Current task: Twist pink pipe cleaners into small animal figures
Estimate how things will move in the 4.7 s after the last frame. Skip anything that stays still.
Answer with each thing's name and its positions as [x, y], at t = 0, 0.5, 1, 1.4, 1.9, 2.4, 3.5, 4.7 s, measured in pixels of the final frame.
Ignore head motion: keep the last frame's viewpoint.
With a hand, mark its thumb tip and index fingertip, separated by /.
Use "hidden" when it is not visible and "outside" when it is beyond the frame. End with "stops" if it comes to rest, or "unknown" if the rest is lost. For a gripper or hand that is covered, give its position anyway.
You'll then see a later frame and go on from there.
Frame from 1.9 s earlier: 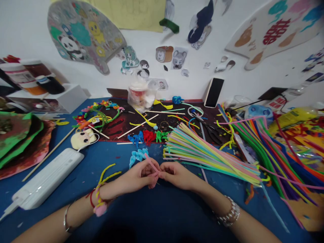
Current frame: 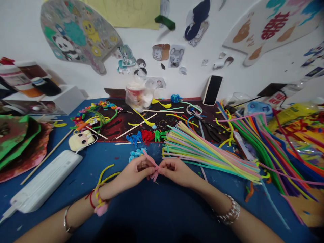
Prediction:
left hand: [158, 169]/[156, 168] [157, 173]/[156, 174] [159, 176]/[157, 173] [159, 175]/[155, 174] [157, 175]/[154, 182] [157, 174]/[157, 180] [159, 169]/[157, 179] [157, 168]/[156, 178]

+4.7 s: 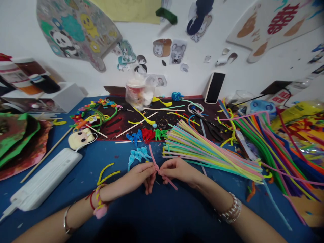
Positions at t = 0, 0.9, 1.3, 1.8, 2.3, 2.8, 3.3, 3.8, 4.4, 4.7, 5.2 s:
pink pipe cleaner figure: [158, 170] [157, 169] [154, 166] [157, 170] [157, 173] [158, 172] [156, 174] [159, 181] [162, 176] [158, 167] [155, 166]
left hand: [158, 168]/[157, 178] [159, 171]/[156, 182] [157, 169]/[153, 178] [157, 173]/[153, 184] [158, 173]/[153, 184] [159, 172]/[155, 182] [158, 172]/[156, 180] [160, 182]/[156, 189] [160, 184]/[158, 190] [158, 177]/[155, 183] [156, 171]/[154, 179]
right hand: [159, 173]/[161, 177] [157, 176]/[157, 174] [159, 172]/[157, 169] [159, 179]/[155, 172] [161, 176]/[159, 173] [161, 174]/[158, 174] [163, 173]/[159, 173] [164, 180]/[161, 182] [160, 182]/[162, 170] [161, 173]/[159, 171] [162, 171]/[155, 170]

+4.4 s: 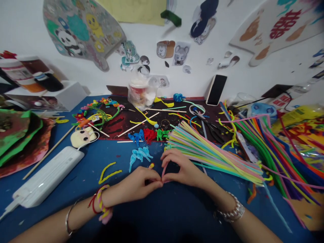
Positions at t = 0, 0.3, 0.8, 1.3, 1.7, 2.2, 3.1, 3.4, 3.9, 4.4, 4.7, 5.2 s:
pink pipe cleaner figure: [164, 175] [160, 166] [156, 166] [158, 172] [162, 183] [162, 179] [159, 172] [160, 171] [158, 168] [160, 169] [157, 163] [158, 167]
left hand: [162, 184]/[160, 190] [160, 177]/[157, 183] [158, 171]/[155, 179] [159, 175]/[157, 182] [158, 182]/[157, 186] [157, 176]/[155, 178] [155, 173]/[157, 176] [161, 173]/[158, 181] [162, 178]/[158, 176] [162, 177]/[161, 175] [160, 168]/[159, 167] [160, 171]/[160, 172]
right hand: [162, 182]/[164, 169] [163, 173]/[161, 171] [164, 171]/[157, 170] [161, 175]/[159, 173] [164, 182]/[164, 187] [162, 177]/[162, 180] [164, 172]/[161, 172] [168, 171]/[162, 169] [163, 171]/[160, 171] [161, 173]/[161, 168] [167, 164]/[166, 162] [160, 170]/[161, 176]

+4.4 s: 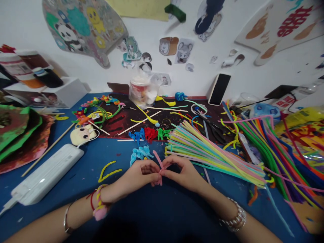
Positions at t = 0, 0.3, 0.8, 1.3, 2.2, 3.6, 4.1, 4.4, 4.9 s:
pink pipe cleaner figure: [161, 169] [158, 163] [160, 167] [159, 167] [161, 168] [159, 168] [161, 169] [159, 171] [158, 175]
left hand: [163, 177]/[162, 176] [161, 169]/[160, 167] [161, 171]/[162, 172] [161, 170]/[161, 171] [163, 172]/[163, 169] [161, 171]/[161, 173] [163, 173]/[161, 173] [164, 175]/[161, 176] [158, 179]/[157, 181]
right hand: [162, 173]/[162, 168] [168, 164]/[167, 163] [161, 170]/[162, 176] [161, 170]/[162, 174] [160, 175]/[162, 179] [161, 178]/[161, 178] [160, 177]/[164, 177] [161, 178]/[165, 179] [160, 182]/[164, 183]

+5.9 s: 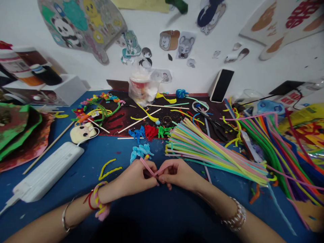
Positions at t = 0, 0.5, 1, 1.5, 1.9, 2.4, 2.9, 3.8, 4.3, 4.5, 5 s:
pink pipe cleaner figure: [155, 174] [159, 166] [160, 167] [163, 163] [162, 161] [161, 161] [162, 162] [160, 162] [161, 161] [163, 164] [164, 167]
left hand: [158, 179]/[158, 181] [160, 168]/[160, 169] [162, 171]/[162, 173] [158, 168]/[160, 168] [162, 166]/[164, 167] [164, 166]/[165, 174] [163, 168]/[163, 168] [164, 169]/[165, 179] [165, 170]/[165, 182] [163, 177]/[170, 181] [160, 168]/[169, 184]
right hand: [158, 179]/[157, 176] [162, 170]/[161, 172] [160, 170]/[162, 174] [161, 165]/[161, 170] [163, 161]/[162, 165] [162, 162]/[162, 166] [163, 162]/[162, 166] [161, 163]/[161, 168] [161, 165]/[159, 165] [162, 164]/[162, 169] [161, 167]/[163, 173]

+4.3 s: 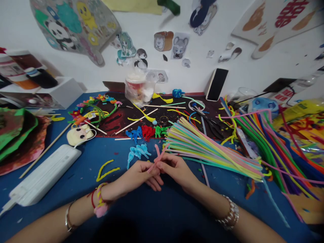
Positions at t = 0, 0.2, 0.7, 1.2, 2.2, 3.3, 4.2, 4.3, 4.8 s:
left hand: [162, 169]/[162, 180] [159, 176]/[166, 179] [157, 167]/[165, 183] [158, 168]/[165, 175] [149, 162]/[157, 158] [154, 165]/[160, 162] [158, 166]/[163, 168] [160, 167]/[164, 172] [160, 171]/[161, 174]
right hand: [157, 164]/[156, 164] [158, 163]/[159, 168] [157, 166]/[160, 171] [161, 163]/[160, 166] [158, 166]/[158, 174] [157, 163]/[158, 170] [157, 164]/[159, 165] [158, 166]/[161, 168] [167, 157]/[162, 151]

